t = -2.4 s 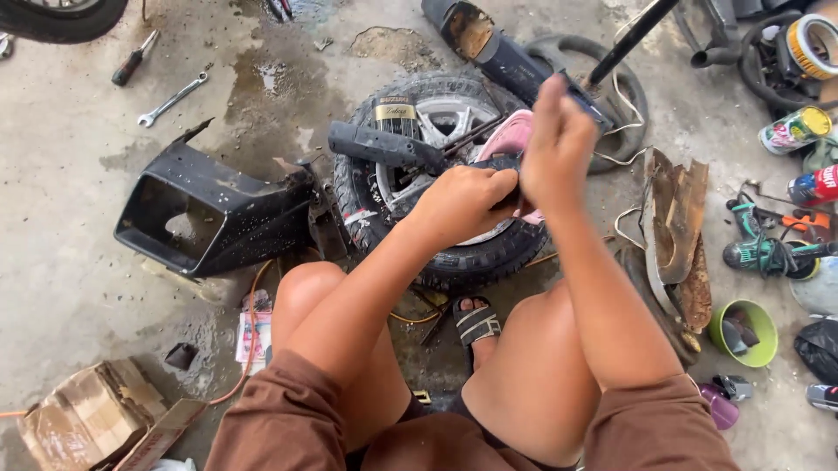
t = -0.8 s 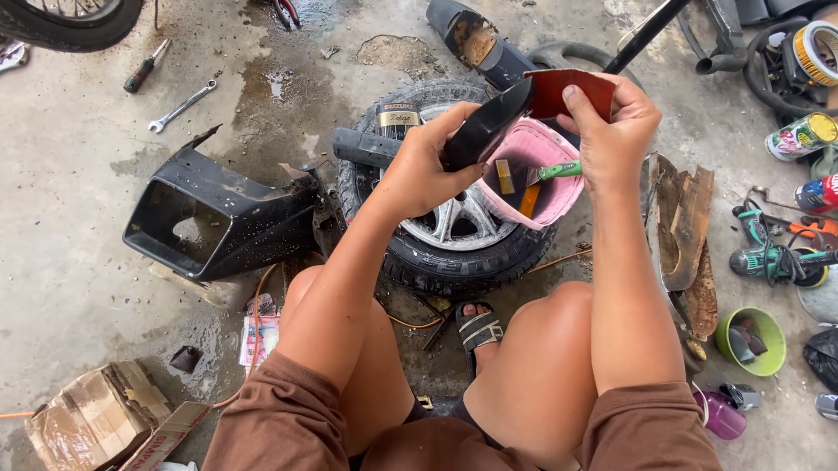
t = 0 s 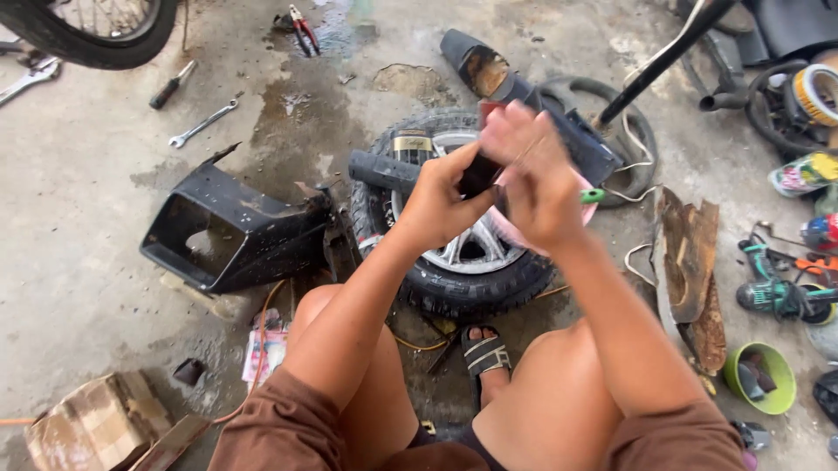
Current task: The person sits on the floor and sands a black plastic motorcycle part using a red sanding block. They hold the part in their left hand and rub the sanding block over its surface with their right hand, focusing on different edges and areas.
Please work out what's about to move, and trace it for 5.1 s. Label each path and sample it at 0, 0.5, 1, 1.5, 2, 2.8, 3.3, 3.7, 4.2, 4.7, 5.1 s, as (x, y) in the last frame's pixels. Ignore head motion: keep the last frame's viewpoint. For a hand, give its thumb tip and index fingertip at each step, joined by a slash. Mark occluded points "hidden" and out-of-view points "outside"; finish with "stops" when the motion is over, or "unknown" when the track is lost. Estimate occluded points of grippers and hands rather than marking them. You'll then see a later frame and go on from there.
small black plastic motorcycle part: (479, 173) (467, 139) (458, 139) (485, 165) (489, 176) (497, 170) (497, 172) (499, 177) (503, 167) (494, 187) (519, 165)
red sanding block: (492, 115) (551, 156) (546, 150) (540, 143) (520, 151) (517, 138) (515, 128) (516, 168) (525, 123) (518, 127) (597, 132)
left hand: (495, 185)/(506, 156) (475, 177)/(474, 133) (453, 175)/(464, 134) (477, 193)/(490, 153) (504, 190)/(516, 150) (508, 192)/(510, 168) (504, 198)/(507, 159) (507, 199)/(509, 158) (506, 190)/(517, 160) (502, 191)/(517, 165) (513, 197)/(528, 160)
right hand: (509, 174)/(482, 136) (548, 142)/(551, 166) (505, 216)/(502, 204) (541, 141)/(539, 122) (496, 201)/(497, 147) (536, 143)/(504, 124) (527, 130)/(500, 115) (527, 134)/(497, 122) (550, 126)/(516, 116) (525, 169)/(491, 153) (643, 107)/(607, 122)

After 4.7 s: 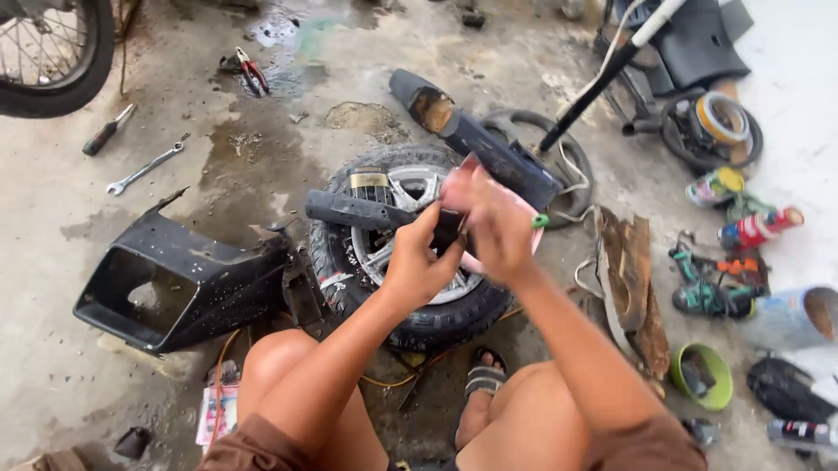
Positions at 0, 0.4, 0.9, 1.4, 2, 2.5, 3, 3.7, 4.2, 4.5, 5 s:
small black plastic motorcycle part: (448, 228) (469, 208) (464, 218) (458, 232) (461, 229) (466, 224) (456, 213) (454, 213) (423, 262) (400, 299) (404, 300)
red sanding block: (465, 177) (535, 172) (489, 182) (474, 184) (476, 178) (489, 170) (476, 172) (472, 176) (430, 235) (407, 270) (406, 268)
left hand: (456, 230)/(467, 207) (467, 238)/(477, 203) (467, 243)/(475, 207) (465, 244)/(472, 202) (458, 240)/(477, 212) (462, 245)/(479, 216) (462, 237)/(472, 208) (461, 239)/(467, 222) (430, 273)/(433, 250) (413, 305)/(412, 292) (415, 299)/(409, 302)
right hand: (474, 215)/(442, 199) (572, 150)/(543, 162) (502, 191)/(486, 182) (489, 207)/(468, 193) (489, 186)/(469, 188) (508, 176)/(481, 167) (498, 181)/(473, 170) (496, 182)/(468, 169) (439, 243)/(426, 233) (403, 291)/(390, 284) (404, 293)/(391, 284)

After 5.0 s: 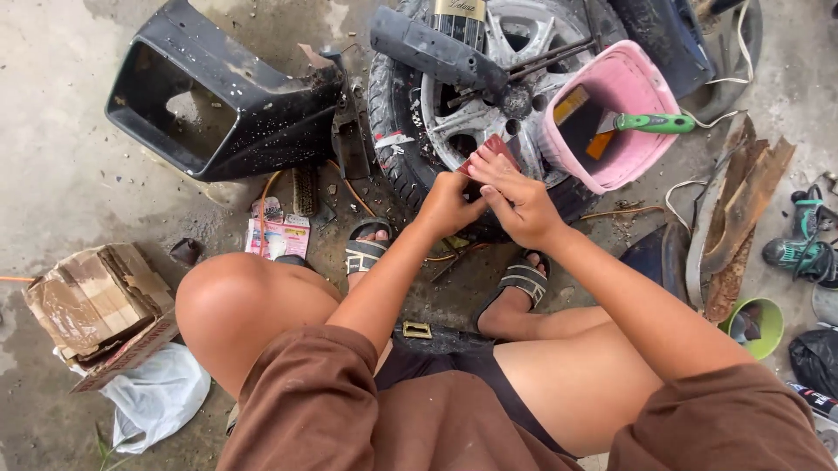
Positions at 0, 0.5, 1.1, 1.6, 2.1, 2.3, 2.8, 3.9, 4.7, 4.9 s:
small black plastic motorcycle part: (471, 190) (461, 177) (454, 180) (472, 185) (503, 220) (517, 226) (481, 245) (462, 238) stops
red sanding block: (490, 154) (483, 148) (477, 147) (498, 150) (532, 186) (546, 201) (500, 226) (480, 212) stops
left hand: (485, 192)/(477, 193) (481, 182)/(471, 170) (476, 182)/(465, 173) (482, 194)/(484, 169) (503, 236)/(497, 217) (512, 245)/(507, 225) (484, 259)/(475, 244) (472, 248)/(462, 233) (474, 243)/(457, 225) (471, 246)/(461, 220)
right hand: (479, 186)/(466, 171) (477, 174)/(463, 155) (468, 174)/(456, 163) (486, 174)/(478, 150) (529, 213)/(544, 183) (549, 219)/(555, 189) (505, 253)/(497, 229) (475, 228)/(465, 212) (493, 224)/(479, 210) (485, 233)/(471, 217)

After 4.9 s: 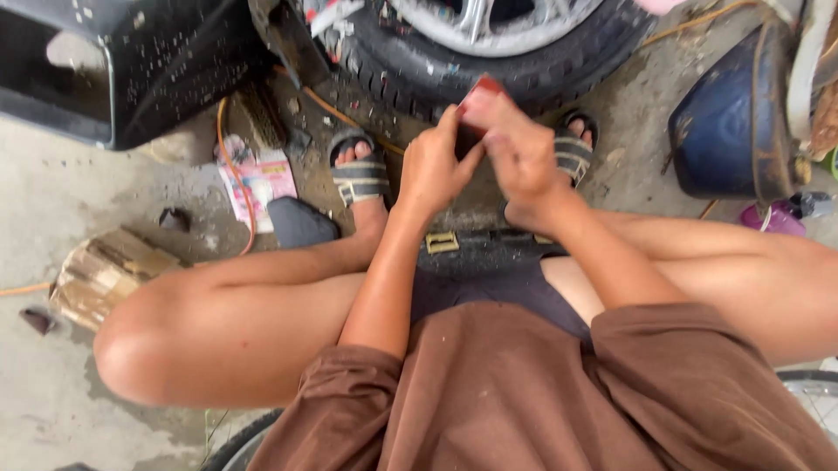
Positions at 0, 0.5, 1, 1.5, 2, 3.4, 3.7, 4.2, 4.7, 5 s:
small black plastic motorcycle part: (466, 136) (474, 128) (471, 129) (480, 114) (483, 119) (473, 138) (485, 120) (488, 120) (488, 126) (476, 146)
red sanding block: (481, 99) (490, 91) (490, 92) (505, 85) (504, 85) (487, 104) (501, 89) (511, 84) (503, 91) (485, 100)
left hand: (481, 145)/(460, 110) (488, 142)/(459, 128) (486, 144)/(457, 139) (490, 135)/(464, 107) (489, 142)/(465, 118) (489, 147)/(465, 127) (491, 145)/(471, 124) (492, 146)/(471, 119) (495, 147)/(467, 139) (488, 149)/(473, 142)
right hand: (494, 131)/(470, 109) (507, 121)/(480, 97) (511, 115)/(487, 93) (519, 93)/(495, 72) (523, 102)/(501, 84) (500, 137)/(475, 115) (520, 105)/(501, 83) (499, 127)/(468, 105) (523, 102)/(501, 79) (502, 133)/(467, 114)

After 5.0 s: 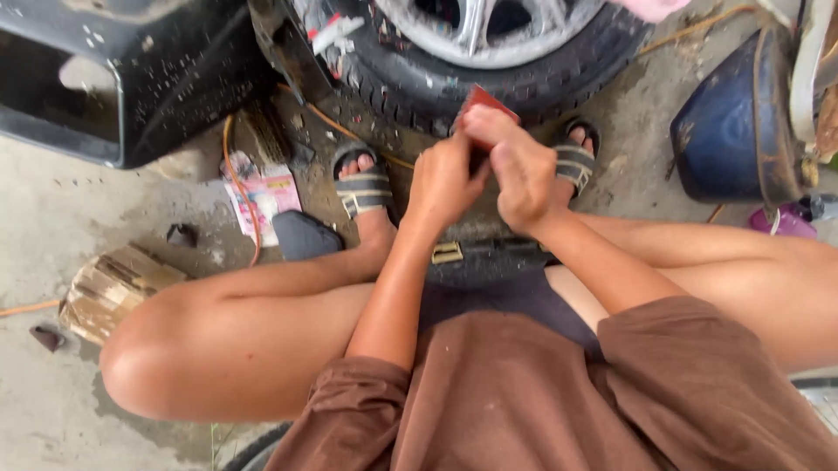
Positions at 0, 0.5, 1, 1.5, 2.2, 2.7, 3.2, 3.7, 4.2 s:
small black plastic motorcycle part: (477, 154) (474, 151) (477, 145) (481, 133) (567, 142) (582, 146) (577, 151) (585, 153) (586, 151)
red sanding block: (483, 109) (484, 112) (494, 112) (506, 99) (744, 61) (643, 75) (619, 81) (632, 87) (634, 90)
left hand: (488, 157)/(473, 150) (490, 157)/(467, 118) (490, 156)/(464, 143) (485, 157)/(455, 147) (554, 183)/(508, 176) (559, 182)/(530, 165) (561, 190)/(526, 180) (567, 191)/(527, 179) (555, 183)/(516, 180)
right hand: (501, 141)/(466, 123) (502, 145)/(475, 124) (516, 137)/(495, 109) (522, 111)/(509, 93) (701, 113)/(777, 21) (602, 138)/(665, 43) (683, 94)/(638, 52) (621, 118)/(641, 67) (566, 174)/(664, 53)

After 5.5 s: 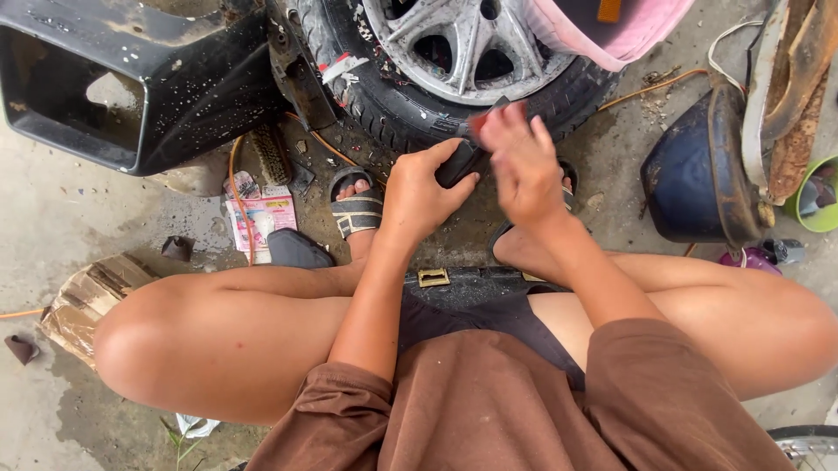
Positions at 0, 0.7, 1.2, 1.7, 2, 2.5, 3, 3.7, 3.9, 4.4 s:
red sanding block: (491, 124) (491, 131) (496, 115) (487, 125) (490, 115) (501, 102) (506, 102) (485, 109) (501, 95) (481, 111)
left hand: (475, 174)/(460, 139) (473, 179)/(457, 160) (472, 177)/(455, 167) (471, 173)/(451, 169) stops
right hand: (495, 155)/(480, 127) (479, 169)/(469, 139) (492, 147)/(482, 117) (475, 154)/(462, 134) (495, 132)/(475, 117) (517, 106)/(496, 91) (521, 103)/(499, 90) (492, 118)/(480, 93) (505, 111)/(497, 85) (492, 122)/(479, 92)

